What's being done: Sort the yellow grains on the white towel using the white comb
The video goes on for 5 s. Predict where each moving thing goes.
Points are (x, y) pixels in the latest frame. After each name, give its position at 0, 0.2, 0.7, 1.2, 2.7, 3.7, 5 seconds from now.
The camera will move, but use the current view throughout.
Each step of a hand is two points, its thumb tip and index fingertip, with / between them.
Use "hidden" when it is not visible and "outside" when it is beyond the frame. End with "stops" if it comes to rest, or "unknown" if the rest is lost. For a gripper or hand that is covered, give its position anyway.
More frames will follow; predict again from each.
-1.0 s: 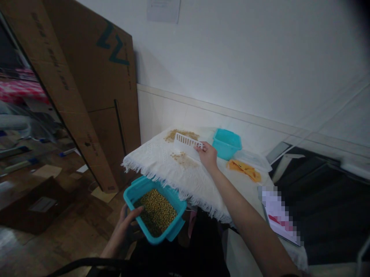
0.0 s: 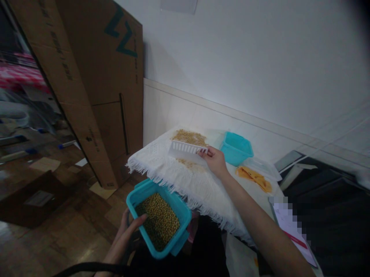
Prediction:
white slotted plastic comb: (188, 151) (187, 153) (187, 152) (189, 153) (182, 160) (212, 154) (201, 160)
left hand: (147, 211)/(134, 202) (147, 210)/(135, 203) (150, 213)/(140, 204) (153, 213)/(145, 203) (147, 212)/(139, 201) stops
right hand: (197, 152)/(199, 152) (198, 155)/(199, 155) (197, 154)/(196, 155) (198, 157)/(197, 157) (194, 163)/(191, 164) (221, 157)/(222, 158) (209, 165)/(209, 167)

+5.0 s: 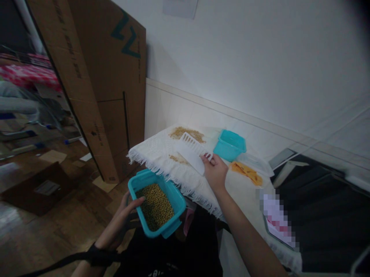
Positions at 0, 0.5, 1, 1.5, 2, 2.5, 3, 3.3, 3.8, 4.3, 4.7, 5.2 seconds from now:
teal plastic container of yellow beans: (157, 204) (156, 203) (156, 203) (156, 203) (155, 203) (155, 203) (155, 203) (155, 203) (154, 202) (151, 199) (149, 197) (148, 194)
white slotted plastic comb: (194, 152) (193, 155) (194, 156) (195, 146) (186, 146) (183, 147) (181, 150) (178, 150) (177, 150) (175, 151) (176, 150) (171, 156)
left hand: (145, 193)/(139, 188) (145, 193)/(139, 187) (144, 194)/(139, 187) (144, 193)/(138, 187) (143, 193)/(137, 187) (143, 194)/(137, 187) (142, 193)/(136, 187) (143, 193)/(137, 187) (142, 193)/(135, 187) (139, 191)/(133, 186) (138, 191)/(130, 186) (136, 190)/(126, 185)
right hand: (201, 156)/(202, 158) (203, 155)/(204, 154) (205, 157)/(207, 155) (203, 148)/(206, 149) (194, 150)/(195, 152) (191, 151)/(192, 151) (189, 153)/(189, 153) (187, 153)/(187, 154) (184, 152)/(185, 154) (184, 154)/(184, 155) (183, 155)/(183, 156) (180, 163)/(180, 162)

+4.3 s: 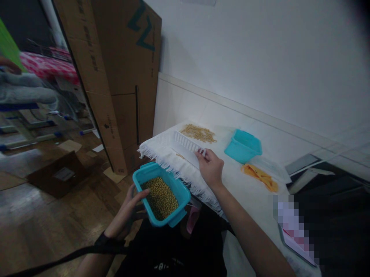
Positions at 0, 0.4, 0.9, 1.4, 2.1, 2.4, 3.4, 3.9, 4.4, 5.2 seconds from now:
white slotted plastic comb: (188, 148) (188, 148) (184, 154) (199, 150) (195, 151) (193, 150) (190, 151) (190, 150) (188, 153) (187, 160)
right hand: (197, 152)/(197, 153) (196, 153)/(195, 154) (192, 162)/(192, 160) (207, 155)/(208, 155) (203, 156)/(204, 156) (202, 156)/(202, 155) (198, 155)/(199, 155) (199, 156)/(199, 155) (197, 157)/(197, 157) (200, 165)/(201, 163)

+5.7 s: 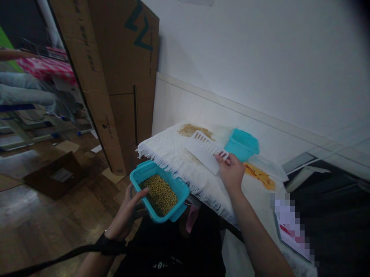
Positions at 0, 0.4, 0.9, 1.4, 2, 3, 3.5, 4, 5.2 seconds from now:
right hand: (216, 154)/(218, 154) (220, 155)/(222, 156) (210, 149)/(212, 151) (222, 149)/(224, 150) (220, 151)/(222, 153) (217, 152)/(219, 153) (217, 152)/(219, 154) (216, 153)/(218, 154) (212, 154)/(214, 156)

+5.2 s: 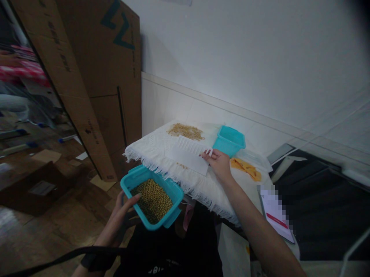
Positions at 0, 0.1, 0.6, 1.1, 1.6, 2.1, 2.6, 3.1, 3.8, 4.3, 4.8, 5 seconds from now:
teal plastic container of yellow beans: (152, 197) (153, 197) (153, 197) (156, 197) (159, 196) (161, 200) (159, 199) (153, 197) (153, 196) (153, 196) (153, 197) (152, 207)
white slotted plastic comb: (191, 155) (191, 155) (190, 156) (188, 160) (174, 178) (192, 159) (200, 152) (191, 147) (185, 151) (178, 169) (203, 161) (220, 160)
left hand: (142, 192)/(133, 186) (142, 192)/(134, 186) (143, 192)/(134, 186) (146, 192)/(137, 186) (149, 192)/(140, 185) (150, 193)/(138, 187) (147, 193)/(134, 188) (143, 191)/(131, 186) (143, 191)/(132, 186) (142, 190)/(133, 185) (143, 191)/(132, 185) (138, 196)/(131, 188)
right hand: (200, 153)/(203, 154) (200, 153)/(202, 154) (200, 155)/(202, 157) (198, 161)/(199, 162) (188, 186)/(183, 184) (202, 158)/(204, 158) (209, 151)/(212, 149) (199, 146)/(201, 145) (194, 149)/(197, 149) (191, 174)/(190, 173) (213, 168)/(219, 169) (226, 165)/(238, 167)

